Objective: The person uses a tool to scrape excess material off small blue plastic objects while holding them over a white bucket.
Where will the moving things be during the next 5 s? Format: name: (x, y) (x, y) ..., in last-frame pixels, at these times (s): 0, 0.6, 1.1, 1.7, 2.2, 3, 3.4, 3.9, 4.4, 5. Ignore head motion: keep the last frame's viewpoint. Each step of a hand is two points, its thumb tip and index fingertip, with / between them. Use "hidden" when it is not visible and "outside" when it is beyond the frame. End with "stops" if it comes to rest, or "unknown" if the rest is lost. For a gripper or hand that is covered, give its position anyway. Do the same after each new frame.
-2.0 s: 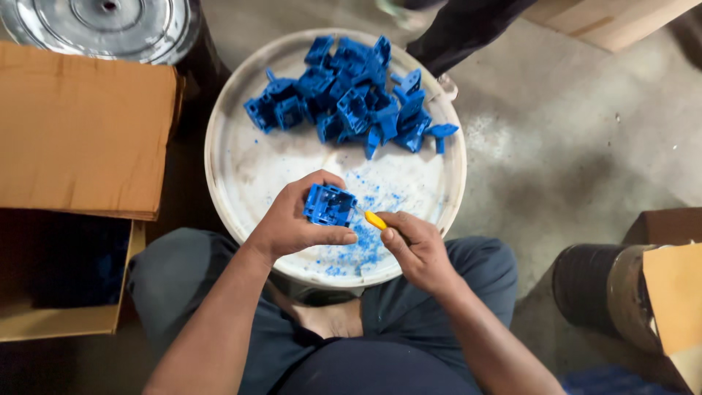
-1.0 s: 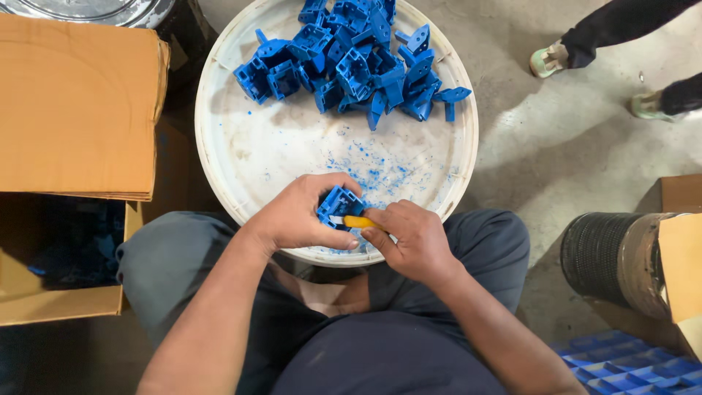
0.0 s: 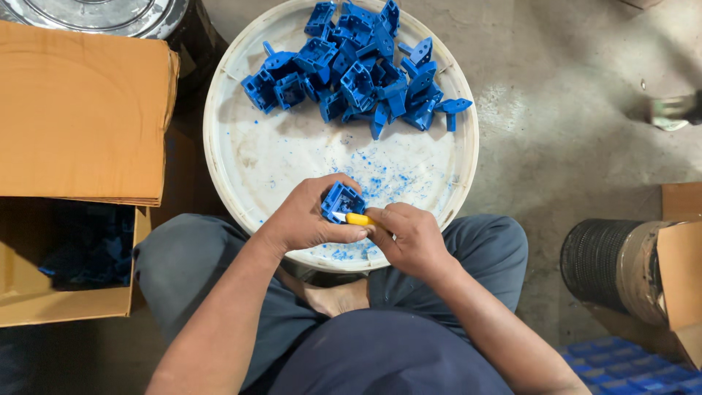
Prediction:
blue plastic part: (342, 204) (341, 203) (344, 203) (348, 216) stops
yellow utility knife: (360, 219) (361, 209) (364, 207) (376, 225) (374, 226) stops
left hand: (362, 237)/(358, 201) (372, 224)/(356, 192) (380, 220)/(352, 192) (373, 246)/(363, 203) (373, 248)/(364, 204) (377, 237)/(359, 207) stops

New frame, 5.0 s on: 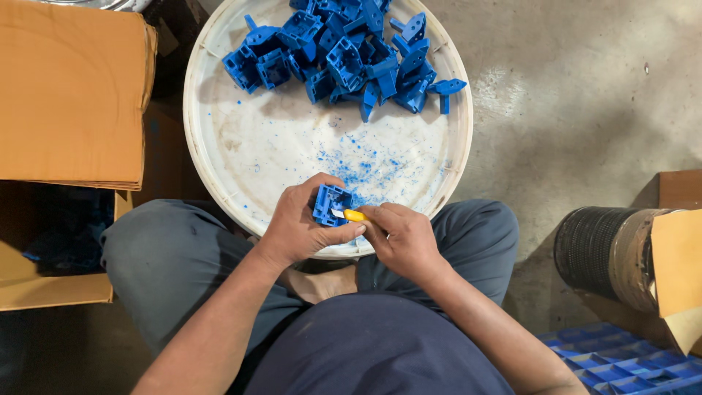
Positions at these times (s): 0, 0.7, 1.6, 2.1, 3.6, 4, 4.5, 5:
left hand: (361, 231)/(345, 198) (351, 224)/(341, 191) (354, 226)/(343, 195) (350, 222)/(340, 188) stops

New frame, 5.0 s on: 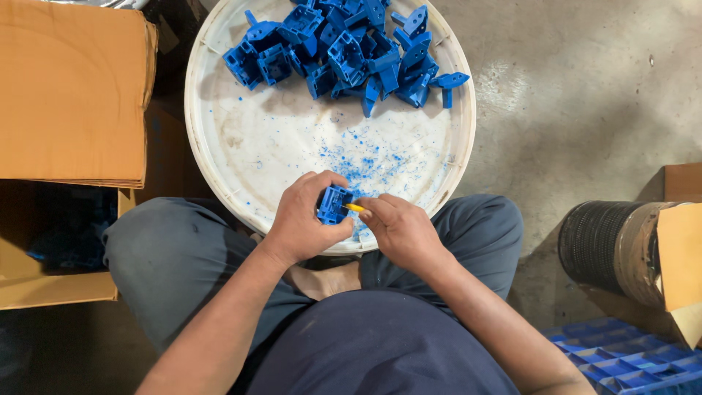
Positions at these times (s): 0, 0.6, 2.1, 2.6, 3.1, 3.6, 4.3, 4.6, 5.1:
left hand: (349, 219)/(343, 187) (362, 212)/(340, 184) (364, 213)/(342, 185) (366, 221)/(347, 187) (365, 220)/(345, 188) (353, 223)/(345, 188) (348, 224)/(347, 192) stops
right hand: (360, 215)/(359, 204) (364, 206)/(361, 203) (364, 209)/(358, 207) (365, 219)/(359, 195) (365, 219)/(358, 195) (359, 215)/(360, 213) (355, 218)/(354, 215) (355, 220)/(357, 222) (355, 226)/(352, 211)

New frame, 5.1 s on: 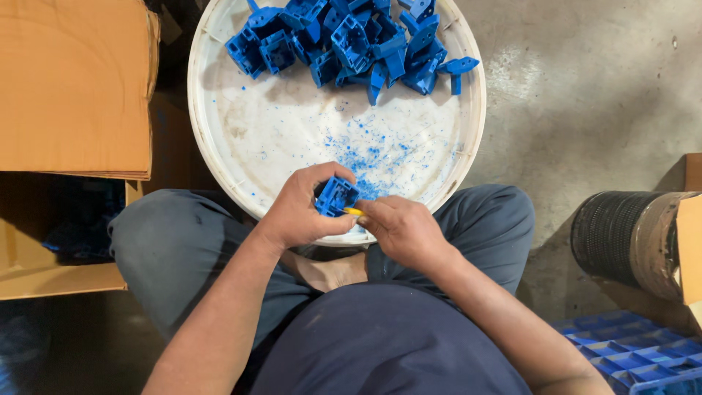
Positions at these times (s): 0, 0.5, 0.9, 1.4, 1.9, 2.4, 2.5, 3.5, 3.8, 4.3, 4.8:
blue plastic part: (337, 197) (334, 199) (334, 198) (336, 202) (338, 202) (338, 199) (337, 197) (336, 199) (337, 202) (332, 201) (325, 189)
yellow utility knife: (354, 212) (365, 210) (367, 208) (356, 210) (356, 212) (358, 206) (358, 205) (358, 211) (354, 212) (358, 187) (351, 180)
left hand: (350, 221)/(350, 189) (349, 225)/(349, 190) (353, 232)/(351, 188) (351, 232)/(351, 193) (356, 232)/(355, 190) (361, 226)/(354, 186) (360, 227)/(354, 186) (355, 230)/(353, 189) (355, 230)/(353, 191) (340, 212)/(341, 186) (331, 190)/(335, 183)
right hand: (360, 221)/(358, 207) (367, 217)/(363, 205) (368, 214)/(365, 201) (362, 221)/(363, 203) (363, 220)/(362, 202) (365, 214)/(364, 197) (365, 215)/(365, 198) (362, 218)/(362, 208) (359, 220)/(360, 210) (349, 209)/(355, 184) (346, 202)/(354, 190)

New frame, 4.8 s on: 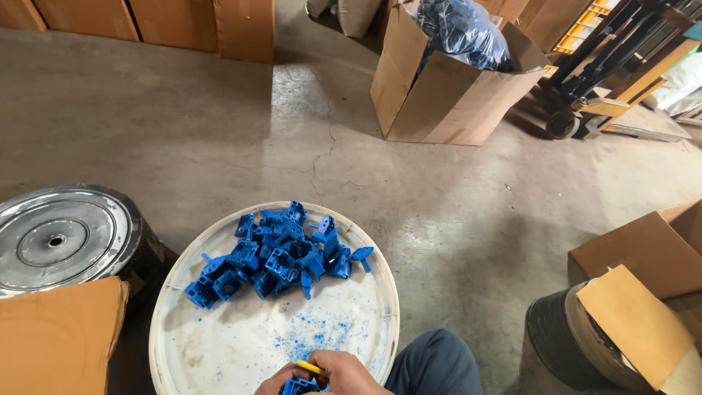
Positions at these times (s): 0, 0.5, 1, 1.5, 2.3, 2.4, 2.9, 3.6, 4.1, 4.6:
blue plastic part: (298, 387) (295, 388) (304, 379) (306, 369) (291, 366) (293, 366) (296, 366) (292, 355) (301, 375) (307, 374)
yellow utility knife: (310, 368) (319, 367) (318, 367) (331, 348) (317, 358) (318, 359) (320, 361) (332, 339) (331, 356) (328, 362)
left hand: (304, 386)/(307, 377) (302, 387)/(305, 373) (306, 380)/(303, 363) (299, 367)/(296, 344) (297, 337)/(298, 332) (298, 337)/(298, 333) (303, 341)/(300, 338) (297, 345)/(290, 346) (306, 349)/(302, 358) (311, 355)/(303, 366)
right hand: (310, 391)/(316, 376) (307, 390)/(310, 376) (308, 374)/(307, 358) (318, 373)/(313, 350) (306, 364)/(298, 354) (304, 364)/(298, 353) (307, 369)/(310, 369) (316, 360)/(317, 357) (333, 359)/(319, 351) (311, 381)/(325, 363)

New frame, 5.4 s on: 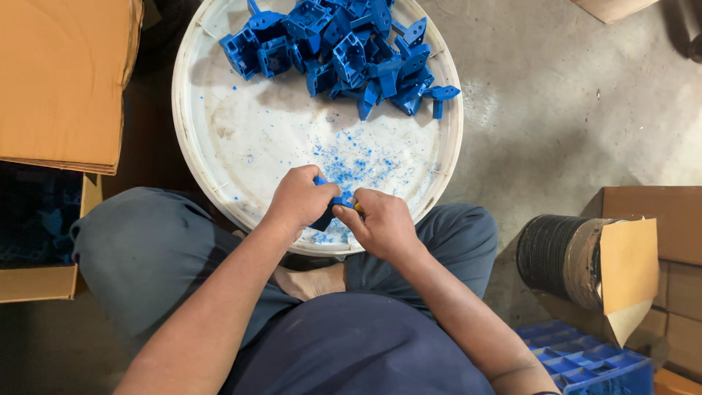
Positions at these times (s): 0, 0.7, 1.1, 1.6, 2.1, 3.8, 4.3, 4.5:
blue plastic part: (327, 204) (327, 184) (333, 186) (343, 166) (306, 159) hidden (302, 166) (304, 164)
yellow utility knife: (359, 207) (363, 200) (358, 203) hidden hidden (344, 182) stops
left hand: (336, 190)/(325, 195) (332, 165)/(312, 178) (338, 166)/(318, 180) (343, 150)/(328, 161) (319, 152)/(310, 157) (332, 148)/(321, 151) (339, 150)/(326, 147) (334, 157)/(323, 137)
right hand: (335, 211)/(361, 214) (331, 214)/(361, 212) (330, 210)/(361, 212) (336, 200)/(355, 210) (325, 172)/(329, 175) (335, 175)/(329, 177) unknown

